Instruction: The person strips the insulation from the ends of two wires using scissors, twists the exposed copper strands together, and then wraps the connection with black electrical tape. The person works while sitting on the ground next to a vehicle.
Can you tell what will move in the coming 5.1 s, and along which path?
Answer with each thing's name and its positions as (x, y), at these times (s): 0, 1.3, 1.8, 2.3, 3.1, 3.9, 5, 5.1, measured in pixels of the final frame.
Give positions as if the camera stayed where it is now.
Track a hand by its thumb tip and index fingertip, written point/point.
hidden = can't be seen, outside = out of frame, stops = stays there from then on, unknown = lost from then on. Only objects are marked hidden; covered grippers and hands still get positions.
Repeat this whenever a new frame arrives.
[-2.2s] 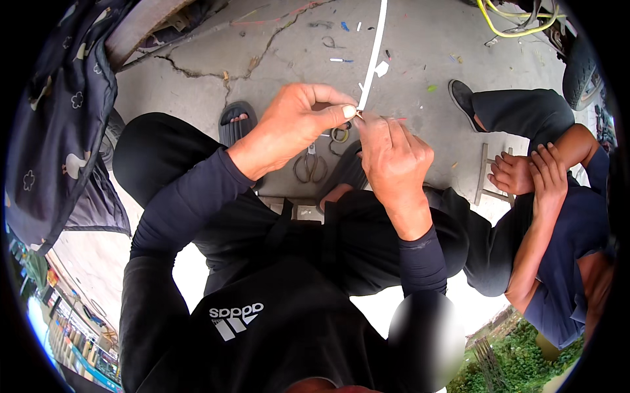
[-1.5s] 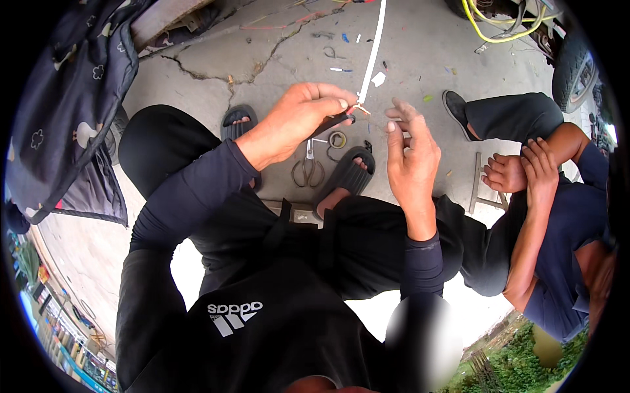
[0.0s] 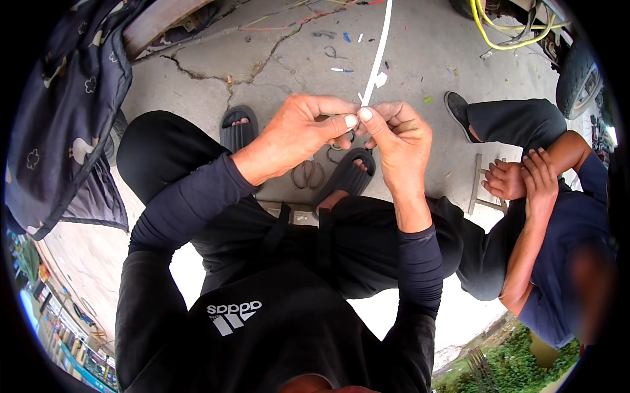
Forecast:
white cable: (381, 51) (393, 63) (420, 75) (455, 90) (440, 116) (465, 102) (393, 60) (387, 38)
black cable with plug: (352, 133) (358, 146) (375, 155) (374, 203) (379, 194) (379, 181) (351, 112) (340, 102)
left hand: (356, 118)/(364, 118) (356, 144)/(358, 130) (365, 140)/(365, 132) (419, 135)/(420, 117) (385, 199)/(371, 178) (391, 197)/(383, 171) (355, 119)/(361, 116) (343, 109)/(354, 108)
right hand: (363, 111)/(363, 112) (381, 115)/(365, 114) (404, 125)/(384, 122) (430, 153)/(406, 150) (423, 173)/(394, 159) (426, 162)/(410, 153) (348, 132)/(363, 135) (333, 133)/(353, 132)

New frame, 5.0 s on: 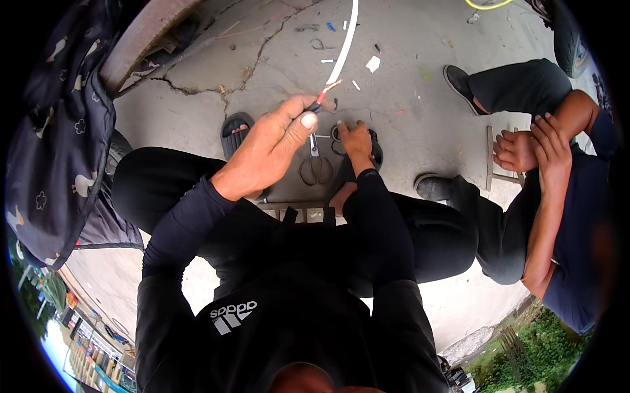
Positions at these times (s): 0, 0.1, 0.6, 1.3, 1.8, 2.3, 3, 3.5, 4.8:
black electrical tape roll with yellow core: (338, 133) (336, 127) (349, 121) (343, 136) (326, 106) stops
metal scissors: (315, 162) (315, 162) (315, 162) (315, 162) (316, 148) (343, 180) (395, 124) (393, 122) (306, 174)
white cable: (348, 41) (333, 20) (309, 8) (301, 73) outside (250, 80) (304, 24) (324, 17) (300, 34)
black cable with plug: (313, 108) (297, 101) (276, 115) (260, 152) (236, 101) (224, 123) (249, 127) (274, 114) (259, 107)
left hand: (315, 115)/(328, 110) (296, 109)/(316, 103) (273, 131)/(295, 121) (282, 153)/(293, 142) (250, 100)/(271, 94) (235, 119)/(266, 112) (271, 124)/(289, 110) (292, 112)/(298, 99) (272, 112)/(276, 90)
right hand: (342, 124)/(359, 125) (327, 127)/(348, 123) (337, 122)/(352, 118) (330, 142)/(349, 131) (294, 170)/(307, 159) (315, 186)/(319, 177) (375, 188)/(390, 154) (383, 157)/(397, 123) (298, 200)/(309, 191)

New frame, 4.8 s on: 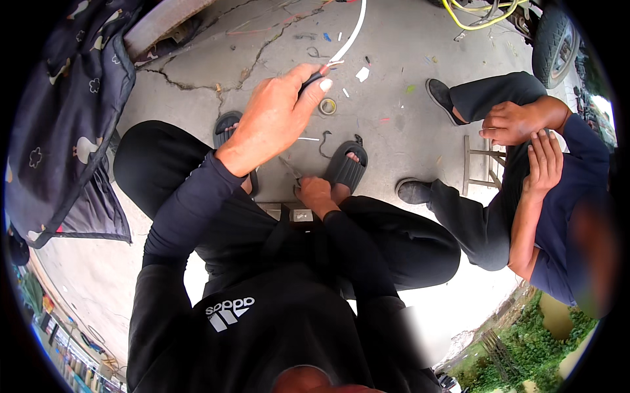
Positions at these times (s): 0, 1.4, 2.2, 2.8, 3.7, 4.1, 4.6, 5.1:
black electrical tape roll with yellow core: (327, 106) (402, 145) (412, 72) (421, 95) (466, 101) (443, 114) (403, 295) (268, 246)
white cable: (354, 32) (366, 5) outside outside (468, 10) (464, 9) (513, 179) (116, 167)
black cable with plug: (310, 82) (334, 95) (356, 42) (362, 51) (378, 173) (378, 176) (279, 291) (131, 244)
left hand: (327, 85)/(322, 72) (352, 160)/(359, 138) (380, 80)/(389, 68) (382, 88)/(390, 70) (440, 87)/(431, 86) (424, 90)/(411, 99) (389, 244)/(370, 229) (144, 265)/(127, 217)
right hand: (297, 194)/(307, 186) (380, 167)/(431, 88) (384, 94)/(411, 51) (396, 108)/(419, 70) (467, 102)/(428, 90) (444, 124)/(414, 111) (388, 235)/(377, 231) (253, 194)/(254, 187)

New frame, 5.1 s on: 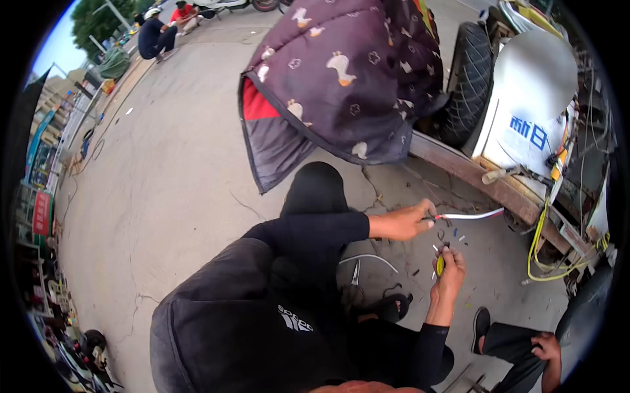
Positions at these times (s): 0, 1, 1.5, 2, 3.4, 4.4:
black electrical tape roll with yellow core: (440, 264) (454, 235) (456, 239) (452, 242) (455, 254) (457, 241)
white cable: (471, 216) (482, 215) (480, 216) (479, 220) (483, 229) (482, 226)
black cable with plug: (427, 218) (430, 232) (446, 223) (447, 228) (449, 235) (437, 248)
left hand: (433, 227)/(433, 214) (454, 222)/(454, 219) (450, 226)/(453, 222) (445, 231)/(447, 227) (453, 239)/(453, 239) (457, 231)/(451, 240)
right hand: (447, 250)/(445, 250) (454, 224)/(452, 223) (455, 226)/(452, 227) (455, 229)/(450, 231) (460, 243)/(455, 243) (458, 239)/(455, 237)

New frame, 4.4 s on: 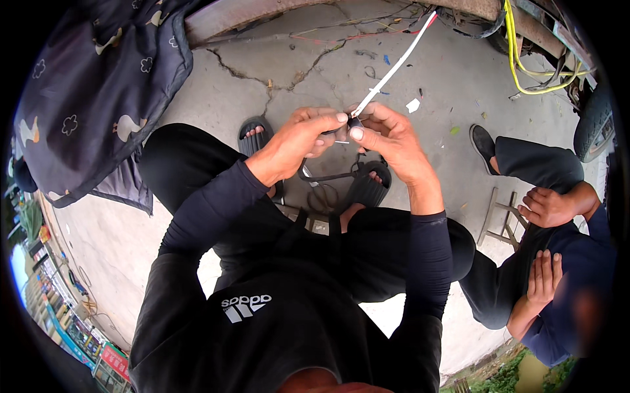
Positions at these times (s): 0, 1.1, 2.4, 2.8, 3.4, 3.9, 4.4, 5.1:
black electrical tape roll with yellow core: (355, 128) (341, 110) (345, 112) (359, 116) (392, 162) (350, 115) (359, 106) (384, 136)
white cable: (395, 68) (391, 67) (398, 74) (397, 60) (413, 79) (401, 74) (399, 55) (410, 72)
black cable with plug: (317, 177) (333, 129) (286, 129) (341, 121) (350, 131) (289, 128) (342, 114) (291, 125)
left hand: (342, 113)/(340, 136) (340, 107)/(338, 142) (352, 139)/(344, 142) (355, 98)/(357, 127) (370, 131)/(364, 134) (358, 141)/(353, 137) (354, 97)/(352, 126) (362, 134)/(353, 133)
right hand: (352, 129)/(348, 118) (372, 119)/(371, 97) (377, 141)/(365, 129) (359, 119)/(352, 93) (386, 141)/(379, 138) (379, 146)/(364, 141) (363, 113)/(353, 88) (393, 113)/(379, 134)

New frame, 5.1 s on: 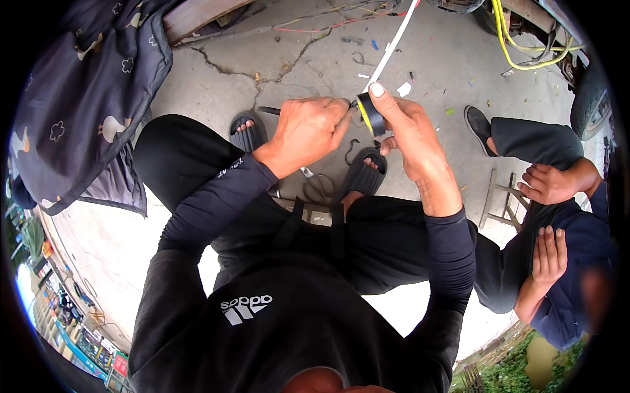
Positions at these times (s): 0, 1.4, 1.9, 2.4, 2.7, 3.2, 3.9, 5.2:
black electrical tape roll with yellow core: (370, 114) (338, 94) (335, 89) (366, 124) (362, 142) (320, 92) (350, 122) (341, 117)
white cable: (392, 46) (388, 54) (370, 32) (390, 53) (385, 63) (374, 49) (384, 54) (380, 48)
black cable with plug: (273, 111) (262, 108) (324, 95) (331, 114) (278, 127) (265, 133) (333, 122) (322, 129)
left hand: (348, 115)/(338, 114) (349, 130)/(337, 122) (322, 78)/(321, 113) (351, 107)/(338, 119) (344, 135)/(337, 129) (327, 108)/(330, 128) (338, 128)/(335, 125) (329, 110)/(334, 131)
right hand: (376, 89)/(365, 113) (370, 111)/(363, 124) (332, 100)/(325, 71) (348, 142)/(358, 111) (338, 154)/(357, 134) (370, 99)/(356, 90) (341, 131)/(351, 114) (337, 129)/(334, 103)

